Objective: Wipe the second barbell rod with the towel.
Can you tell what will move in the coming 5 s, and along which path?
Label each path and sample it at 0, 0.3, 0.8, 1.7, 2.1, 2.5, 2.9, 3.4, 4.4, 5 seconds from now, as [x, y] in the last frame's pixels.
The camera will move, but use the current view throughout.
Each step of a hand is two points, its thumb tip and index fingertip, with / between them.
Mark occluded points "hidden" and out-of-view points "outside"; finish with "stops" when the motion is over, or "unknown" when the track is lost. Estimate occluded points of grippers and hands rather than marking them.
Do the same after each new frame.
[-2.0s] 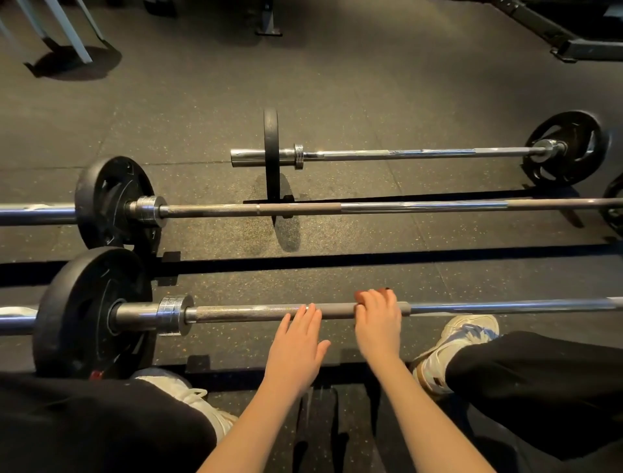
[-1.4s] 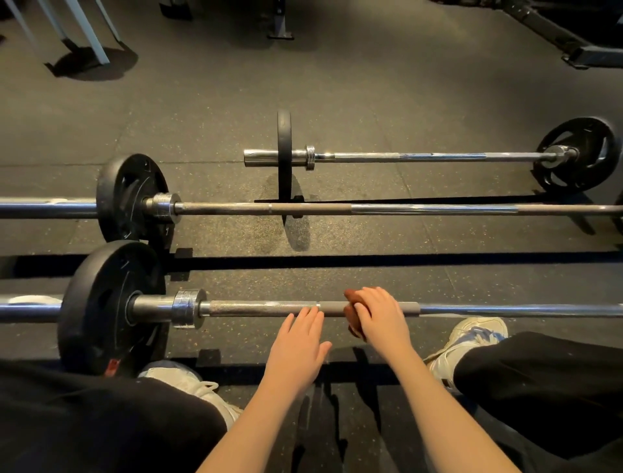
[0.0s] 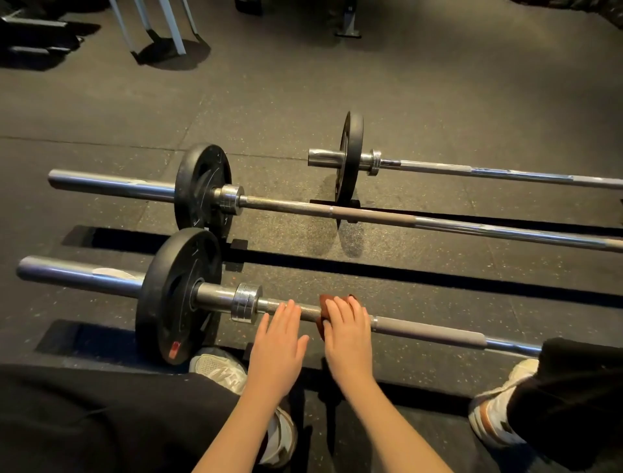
small reddish-brown towel: [329, 308] [317, 310] [314, 309] [328, 307] [335, 314] [341, 311] [341, 314] [321, 318] [313, 308] [290, 306]
left hand: [304, 342]/[296, 311] [302, 335]/[294, 312] [301, 340]/[295, 312] [300, 329]/[292, 295] [303, 327]/[294, 295] [308, 328]/[299, 295] [309, 329]/[302, 296] [309, 331]/[302, 296] [266, 332]/[256, 297] [269, 293]/[265, 266]
right hand: [326, 322]/[325, 315] [318, 300]/[320, 305] [313, 309]/[318, 312] [324, 324]/[325, 315] [337, 313]/[339, 309] [349, 292]/[349, 298] [343, 306]/[345, 307] [325, 305]/[320, 301] [304, 329]/[311, 316] [297, 294]/[299, 301]

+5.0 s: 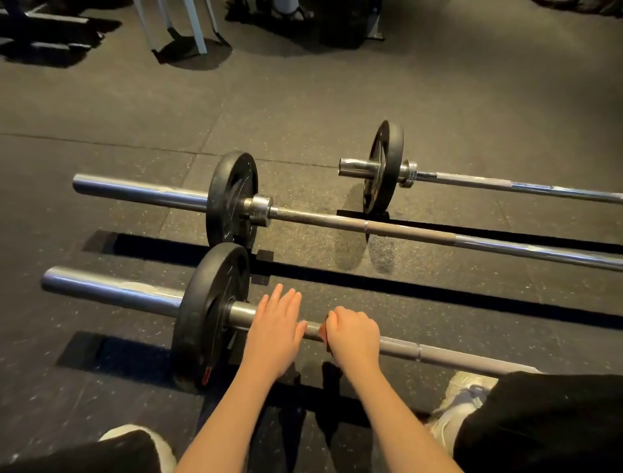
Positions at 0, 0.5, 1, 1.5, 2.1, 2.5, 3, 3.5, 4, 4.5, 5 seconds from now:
small reddish-brown towel: [324, 332] [314, 338] [336, 337] [349, 344] [416, 345] [444, 350] [466, 355] [497, 365] [491, 369] [479, 357] [474, 360]
left hand: [305, 317]/[299, 287] [299, 325]/[295, 293] [304, 322]/[299, 290] [323, 340]/[312, 308] [348, 344]/[338, 313] [393, 353]/[384, 324] [421, 356]/[405, 337] stops
right hand: [333, 319]/[334, 326] [322, 332]/[323, 342] [345, 323]/[343, 329] [356, 336]/[355, 332] [411, 351]/[409, 344] [441, 354]/[439, 346] [462, 354]/[465, 347] [504, 367]/[508, 355] [491, 380]/[508, 368] [475, 357]/[482, 359] [484, 354]/[481, 355]

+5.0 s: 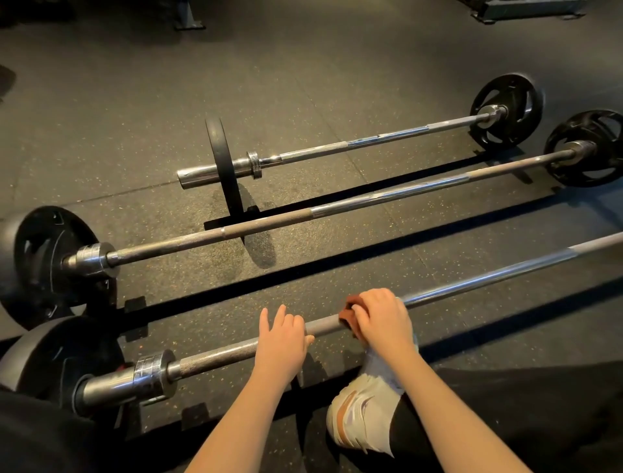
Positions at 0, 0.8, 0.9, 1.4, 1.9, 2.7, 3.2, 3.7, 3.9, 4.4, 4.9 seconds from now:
small reddish-brown towel: [352, 314] [332, 322] [340, 316] [297, 324] [240, 346] [192, 360] [190, 346] [141, 356] [152, 367] [136, 365] [103, 375]
left hand: [311, 331]/[298, 322] [296, 334]/[287, 318] [283, 337]/[276, 319] [231, 385]/[228, 354] [194, 421]/[170, 377] [178, 416]/[157, 373] [117, 425]/[115, 384] [45, 405]/[41, 362] [48, 410]/[43, 367] [21, 410]/[23, 364] [9, 418]/[13, 366]
right hand: [357, 306]/[357, 307] [331, 312]/[333, 310] [341, 307]/[345, 306] [294, 323]/[298, 318] [236, 352]/[242, 342] [187, 351]/[189, 344] [194, 340]/[185, 332] [136, 345]/[140, 341] [149, 408]/[143, 375] [137, 380]/[132, 361] [94, 362]/[115, 358]

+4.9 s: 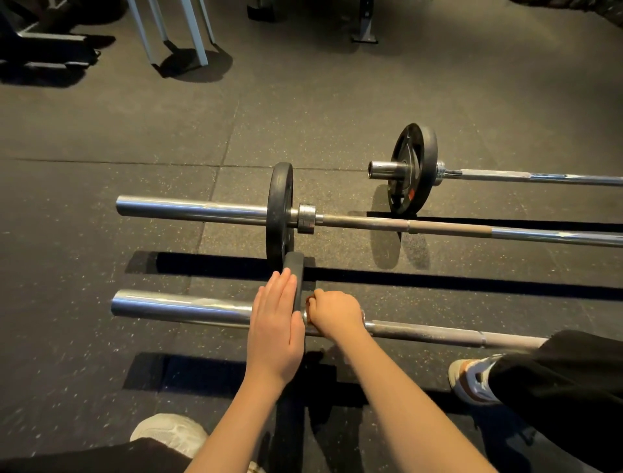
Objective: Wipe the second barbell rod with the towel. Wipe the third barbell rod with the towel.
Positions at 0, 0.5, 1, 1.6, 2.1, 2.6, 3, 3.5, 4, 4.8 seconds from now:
small reddish-brown towel: [311, 306] [307, 305] [314, 308] [314, 276] [217, 294] [208, 300] [239, 293] [231, 294] [223, 303] [215, 300]
left hand: [296, 310]/[294, 274] [294, 310]/[292, 275] [295, 312]/[291, 274] [241, 327]/[238, 301] [171, 328]/[158, 307] [179, 311]/[165, 281] [186, 311]/[181, 290] [189, 309]/[189, 278] [189, 311]/[186, 297] [189, 312]/[188, 294]
right hand: [311, 293]/[317, 297] [310, 308]/[311, 305] [311, 353]/[312, 327] [322, 271]/[311, 256] [215, 289]/[216, 275] [196, 320]/[200, 302] [215, 308]/[222, 296] [211, 305]/[219, 293] [223, 304]/[227, 298] [219, 285]/[225, 289]

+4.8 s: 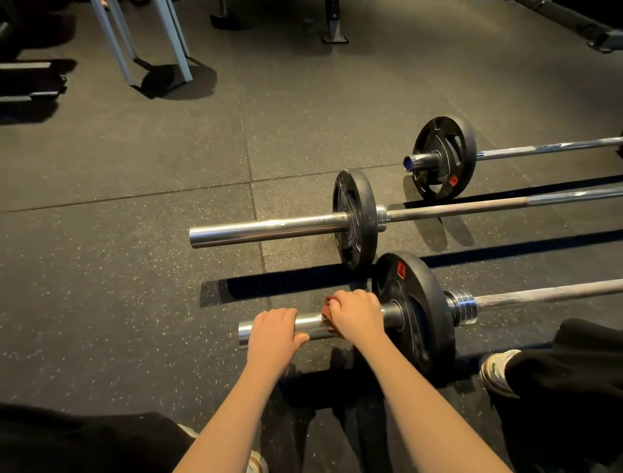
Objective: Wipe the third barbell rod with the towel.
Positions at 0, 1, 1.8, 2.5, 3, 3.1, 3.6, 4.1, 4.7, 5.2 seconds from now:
small reddish-brown towel: [331, 312] [327, 309] [363, 301] [369, 301] [351, 303] [333, 313] [335, 318] [343, 316] [288, 324] [304, 330]
left hand: [312, 329]/[299, 313] [290, 335]/[286, 301] [301, 326]/[288, 302] [301, 327]/[288, 304] [302, 328]/[288, 305] [302, 328]/[289, 303] [296, 328]/[286, 303] [262, 331]/[250, 303] [261, 331]/[251, 306] [275, 316]/[263, 295]
right hand: [334, 297]/[333, 300] [308, 328]/[313, 323] [349, 316]/[355, 303] [366, 309]/[372, 295] [339, 319]/[345, 305] [325, 324]/[328, 307] [334, 314]/[333, 310] [339, 312]/[338, 307] [285, 326]/[285, 311] [318, 309]/[312, 288]

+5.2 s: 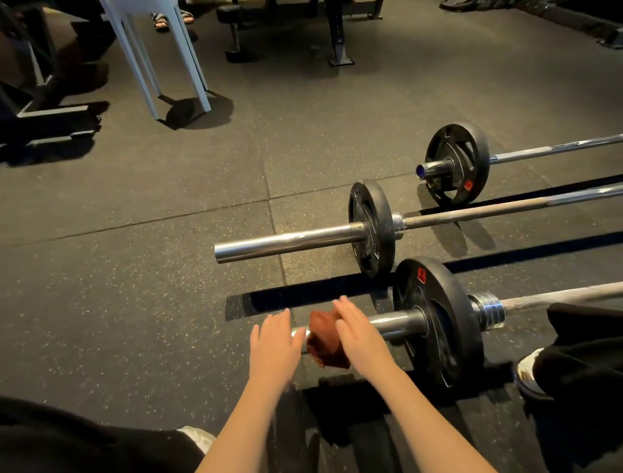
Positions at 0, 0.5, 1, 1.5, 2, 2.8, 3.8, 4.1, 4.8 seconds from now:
small reddish-brown towel: [328, 337] [322, 336] [309, 339] [316, 337] [337, 336] [373, 329] [392, 312] [394, 312] [377, 316]
left hand: [299, 324]/[287, 304] [314, 317]/[310, 320] [304, 326]/[299, 335] [319, 334]/[308, 329] [340, 332]/[329, 326] [380, 337]/[365, 307] [353, 333]/[348, 308] [354, 333]/[349, 309] [351, 335]/[348, 323]
right hand: [340, 316]/[334, 295] [372, 325]/[372, 303] [361, 328]/[368, 303] [361, 328]/[367, 304] [365, 328]/[366, 303] [404, 336]/[399, 313] [373, 343]/[371, 321] [376, 343]/[376, 313] [368, 334]/[368, 301]

